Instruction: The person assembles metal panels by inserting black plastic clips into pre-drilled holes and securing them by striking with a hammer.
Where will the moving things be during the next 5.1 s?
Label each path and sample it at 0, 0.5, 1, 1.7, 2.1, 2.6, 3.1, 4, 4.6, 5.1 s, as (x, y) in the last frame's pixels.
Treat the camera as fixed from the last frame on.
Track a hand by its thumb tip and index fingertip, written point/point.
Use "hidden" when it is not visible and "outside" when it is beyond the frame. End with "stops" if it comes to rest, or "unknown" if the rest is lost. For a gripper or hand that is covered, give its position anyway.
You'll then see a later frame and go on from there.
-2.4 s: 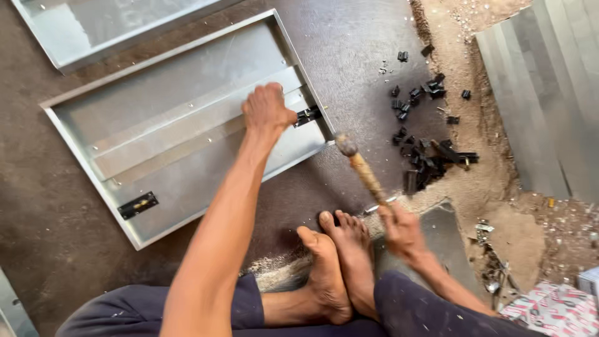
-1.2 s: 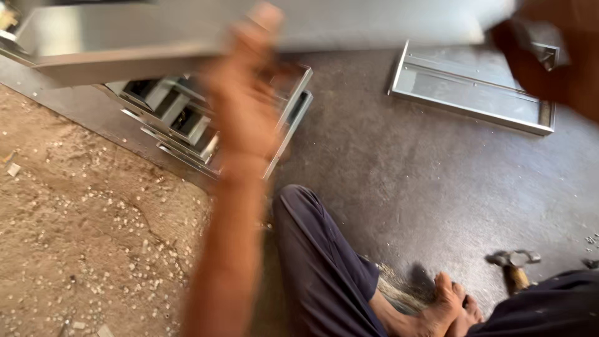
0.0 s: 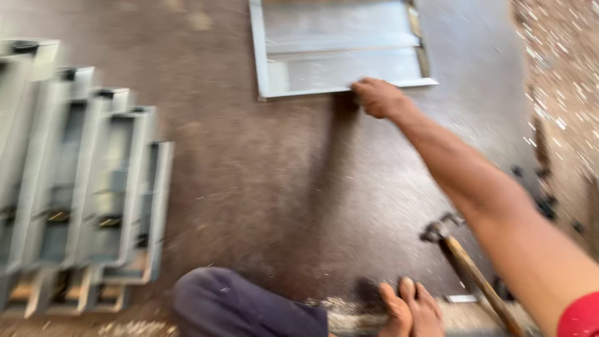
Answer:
rectangular sheet-metal panel: (339, 39) (317, 144) (302, 170) (294, 173) (294, 173) (294, 173) (294, 173) (320, 161) (338, 152) (338, 152)
wooden-handled hammer: (465, 264) (465, 264) (465, 264) (465, 264) (465, 264) (465, 264) (465, 264) (465, 264) (465, 264) (450, 143)
black latch with brass bolt: hidden (424, 216) (358, 235) (374, 141) (374, 141) (383, 140) (383, 142) (390, 141) (393, 141) (382, 149)
left hand: (157, 141)/(136, 114) (375, 208)/(363, 188) (365, 236)/(355, 230) (370, 149)/(368, 140) (367, 150)/(371, 133) (372, 142)/(380, 135) (380, 145)/(384, 138) (386, 146)/(384, 136) (387, 146)/(387, 137) (381, 148)/(376, 146)
right hand: (366, 98)/(350, 79) (420, 228)/(429, 205) (522, 237)/(533, 226) (468, 170)/(474, 169) (472, 157)/(476, 157) (437, 149)/(436, 148) (408, 143)/(407, 136) (396, 156)/(401, 156) (453, 263)/(472, 250) (442, 210)/(440, 214)

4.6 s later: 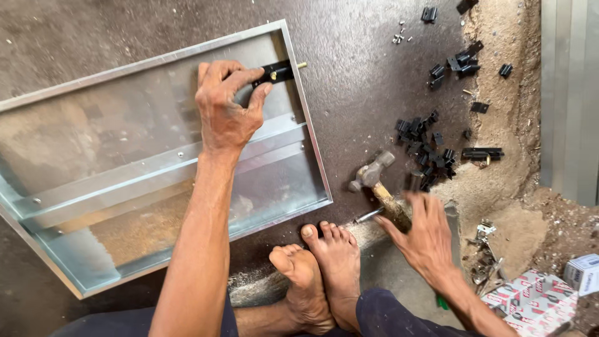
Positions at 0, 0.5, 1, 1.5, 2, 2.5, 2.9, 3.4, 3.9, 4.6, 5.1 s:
wooden-handled hammer: (391, 204) (337, 127) (320, 101) (428, 96) (431, 120) (446, 128) (394, 145) (494, 84) (405, 81) (501, 125) (411, 101)
black latch with brass bolt: (272, 74) (266, 82) (265, 79) (304, 53) stops
thin steel punch: (368, 215) (368, 215) (368, 215) (368, 215) (392, 162) (322, 58) (289, 19) (304, 28) (289, 22) (410, 140) (409, 132)
thick steel cylinder punch: (413, 183) (413, 183) (413, 183) (413, 183) (413, 183) (413, 183) (413, 183) hidden hidden (437, 148) (306, 29)
left hand: (265, 86)/(257, 73) (263, 82)/(253, 84) (262, 85)/(251, 87) (350, 190)/(354, 181) (376, 185)/(381, 166) (339, 80)/(342, 66) (300, 23)/(301, 15) (306, 36)/(307, 15) (299, 28)/(302, 18) (428, 160)/(419, 155) (298, 29)/(299, 8)
right hand: (381, 215)/(405, 191) (360, 166)/(363, 162) (347, 144)/(352, 156) (425, 154)/(410, 169) (440, 173)/(426, 188) (451, 179)/(439, 194) (410, 187)/(407, 204) (440, 145)/(430, 155) (424, 143)/(420, 162) (491, 171)/(467, 190) (424, 157)/(413, 179)

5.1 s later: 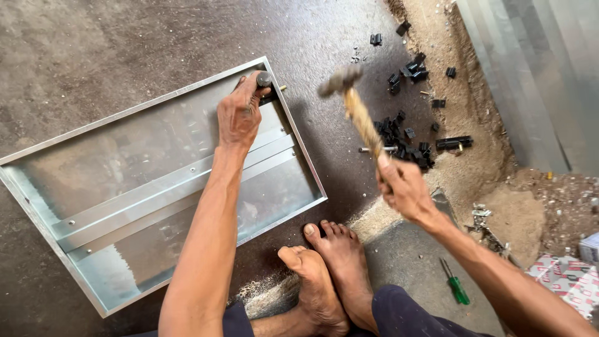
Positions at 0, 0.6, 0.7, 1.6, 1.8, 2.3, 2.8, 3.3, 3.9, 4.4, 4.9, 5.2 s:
rectangular sheet-metal panel: (173, 185) (173, 185) (173, 185) (173, 185) (173, 185) (173, 151) (192, 178) (182, 178) (189, 180) (184, 181) (190, 177) (190, 176)
wooden-handled hammer: (362, 122) (404, 62) (546, 87) (400, 156) (400, 156) (400, 156) (392, 151) (363, 128) (315, 130) (295, 128) (301, 116) (330, 111)
black latch with brass bolt: (268, 96) (268, 96) (268, 96) (268, 96) (268, 96) (271, 68) (257, 87) (257, 87) (264, 83) (263, 87) (257, 90) (262, 87)
thick steel cylinder punch: (264, 81) (261, 78) (263, 81) (387, 119) stops
left hand: (264, 87)/(262, 72) (265, 86)/(263, 69) (264, 86)/(263, 70) (266, 122)/(254, 104) (264, 212)/(254, 209) (204, 169)/(191, 181) (276, 228)/(265, 232) (234, 91)/(205, 67) (248, 84)/(218, 68) (245, 89)/(211, 55) (246, 88)/(207, 50) (246, 89)/(207, 52)
right hand: (384, 162)/(383, 184) (402, 140)/(388, 154) (440, 140)/(414, 143) (372, 61)/(375, 55) (370, 58)/(371, 56) (271, 111)/(270, 94) (403, 174)/(418, 155) (384, 174)/(385, 175) (335, 163)/(341, 181) (327, 161)/(333, 177) (334, 152)/(338, 173) (333, 152)/(337, 172)

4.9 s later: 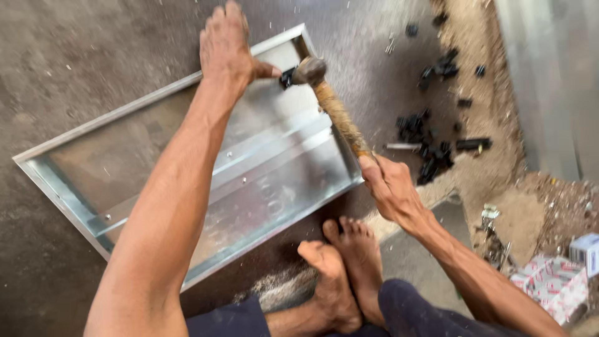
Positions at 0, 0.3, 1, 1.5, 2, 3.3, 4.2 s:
rectangular sheet-metal panel: (206, 164) (205, 162) (207, 158) (214, 169) (182, 39) (119, 145) (119, 145)
wooden-handled hammer: (339, 114) (370, 111) (389, 148) (399, 144) hidden (401, 157) (394, 157)
black latch with brass bolt: (289, 78) (294, 74) (291, 72) (283, 78) hidden (50, 281) (50, 281)
black latch with brass bolt: (473, 144) (473, 144) (473, 144) (473, 144) (473, 144) (328, 168) (229, 145)
left hand: (279, 75)/(241, 27) (279, 75)/(241, 29) (280, 71)/(255, 48) (315, 228)/(293, 215) outside/(91, 321) (352, 207)/(349, 193) (254, 173)/(249, 149)
right hand: (372, 158)/(371, 179) (369, 157)/(367, 177) (406, 190)/(407, 206) (412, 186)/(417, 174) (387, 214)/(399, 191) (424, 182)/(419, 178) (386, 84)/(392, 89)

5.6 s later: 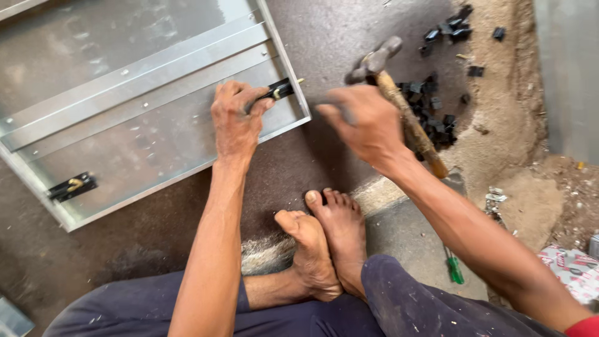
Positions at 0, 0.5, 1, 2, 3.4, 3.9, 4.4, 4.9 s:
wooden-handled hammer: (402, 112) (395, 100) (319, 102) (431, 138) (392, 130) (392, 128) (384, 129) (377, 104)
black latch with brass bolt: (274, 93) (272, 95) (274, 94) hidden (292, 88) stops
thin steel punch: (394, 119) (394, 119) (394, 119) (282, 44) (404, 167) stops
thick steel cylinder punch: hidden hidden hidden hidden hidden outside (287, 66) (295, 70)
left hand: (276, 101)/(269, 91) (269, 101)/(263, 96) (268, 97)/(263, 99) (303, 76)/(300, 56) unknown
right hand: (329, 110)/(339, 96) (406, 148)/(412, 148) (344, 143)/(348, 157) (428, 186)/(420, 200) (410, 161)/(413, 182) (408, 161)/(412, 181) (399, 172)/(397, 186) (385, 150)/(381, 158)

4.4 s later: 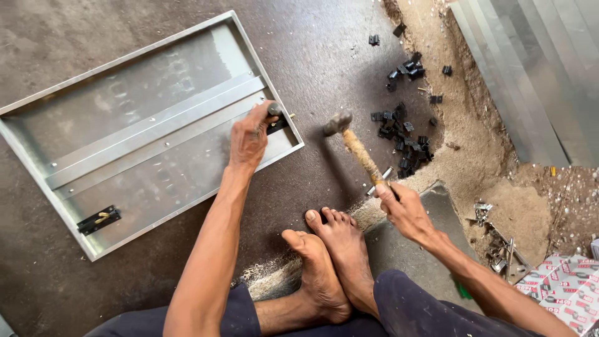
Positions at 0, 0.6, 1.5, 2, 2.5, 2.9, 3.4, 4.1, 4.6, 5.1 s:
rectangular sheet-metal panel: (154, 133) (154, 133) (154, 133) (182, 129) (167, 140) (149, 131) (159, 141) (159, 145) (156, 144) (160, 136)
wooden-handled hammer: (362, 156) (353, 135) (388, 151) (395, 149) (395, 149) (395, 149) (390, 151) (322, 152) (330, 143) (345, 142)
black latch with brass bolt: (98, 220) (98, 220) (98, 220) (98, 220) (98, 220) (63, 218) (113, 239) stops
black latch with brass bolt: (277, 124) (277, 124) (277, 124) (277, 124) (277, 124) (290, 75) (272, 115) stops
thick steel cylinder punch: (273, 111) (281, 114) (336, 139) stops
left hand: (271, 114)/(276, 102) (273, 117)/(273, 99) (302, 145)/(294, 129) (269, 181)/(255, 173) (265, 182)/(252, 179) (252, 139)/(236, 139) (261, 173)/(250, 172) (261, 174)/(255, 173) (259, 173)/(253, 172) (256, 108)/(244, 107)
right hand: (379, 189)/(380, 203) (363, 170)/(362, 179) (396, 147)/(401, 137) (356, 77)/(361, 72) (357, 60)/(360, 60) (295, 128)/(294, 121) (398, 178)/(418, 167) (345, 187)/(349, 201) (350, 184)/(353, 200) (352, 183)/(352, 199)

